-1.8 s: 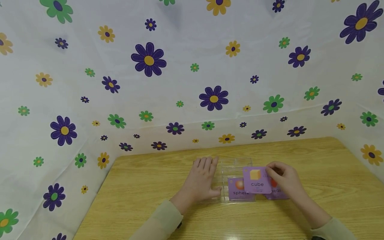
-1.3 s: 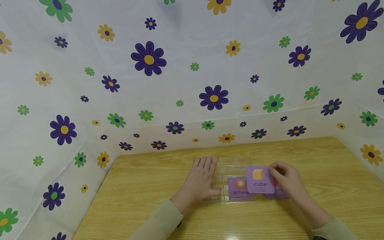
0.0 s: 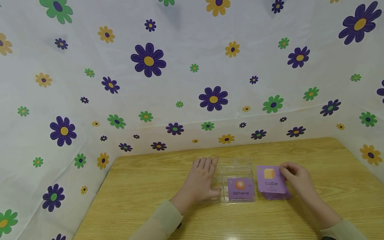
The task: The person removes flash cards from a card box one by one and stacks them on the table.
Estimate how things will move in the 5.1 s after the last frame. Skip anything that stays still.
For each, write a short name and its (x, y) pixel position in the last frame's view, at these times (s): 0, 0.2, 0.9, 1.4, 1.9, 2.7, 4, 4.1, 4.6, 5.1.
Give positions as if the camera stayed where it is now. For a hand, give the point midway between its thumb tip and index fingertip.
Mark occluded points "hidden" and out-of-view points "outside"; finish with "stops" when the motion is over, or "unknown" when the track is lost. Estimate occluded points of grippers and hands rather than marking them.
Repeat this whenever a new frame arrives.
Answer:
purple cube flash card: (271, 179) (273, 180) (276, 182) (276, 183) (277, 186) (277, 186) (270, 191) stops

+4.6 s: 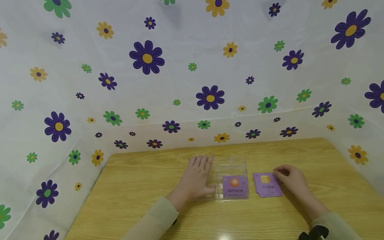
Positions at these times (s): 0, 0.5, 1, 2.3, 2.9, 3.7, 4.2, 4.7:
right hand: (264, 169) (261, 166) (256, 162) (244, 165) (240, 168) (237, 172) (236, 174) (235, 175)

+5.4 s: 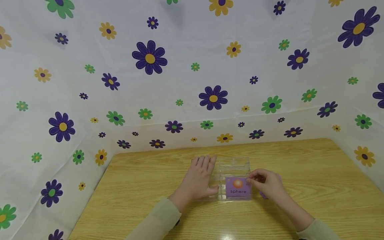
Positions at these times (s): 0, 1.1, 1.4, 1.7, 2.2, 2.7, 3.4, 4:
purple sphere flash card: (238, 187) (238, 186) (238, 186) (239, 185) (239, 183) (240, 181) (246, 180) (251, 180)
right hand: (238, 176) (238, 175) (239, 174) (239, 172) (240, 170) (241, 168) (246, 167) (250, 165)

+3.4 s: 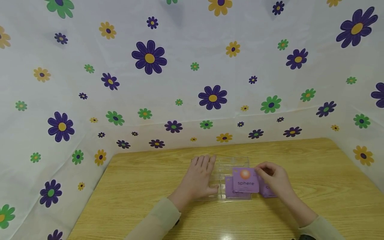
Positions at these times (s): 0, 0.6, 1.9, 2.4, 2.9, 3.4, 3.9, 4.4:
purple sphere flash card: (245, 180) (251, 179) (261, 177) (265, 178) (267, 179) (269, 180) stops
right hand: (245, 166) (250, 165) (259, 164) (262, 164) (264, 165) (266, 167) stops

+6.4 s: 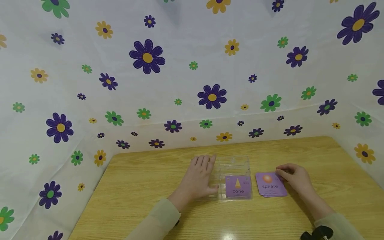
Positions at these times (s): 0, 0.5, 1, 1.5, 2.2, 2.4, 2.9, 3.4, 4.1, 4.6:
right hand: (266, 167) (266, 167) (264, 166) (261, 165) (256, 166) (255, 166) (253, 167) (249, 167) (246, 170) (243, 172)

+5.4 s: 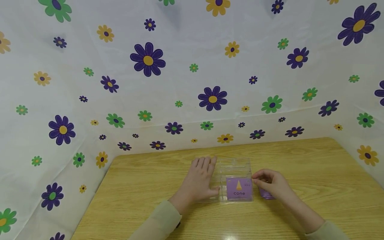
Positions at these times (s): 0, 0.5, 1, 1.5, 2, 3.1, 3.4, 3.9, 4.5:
purple cone flash card: (239, 189) (239, 189) (239, 189) (239, 189) (240, 188) (241, 186) (240, 185) (242, 182) (244, 179)
right hand: (243, 176) (242, 177) (241, 179) (240, 179) (241, 177) (241, 174) (241, 173) (242, 170) (245, 169)

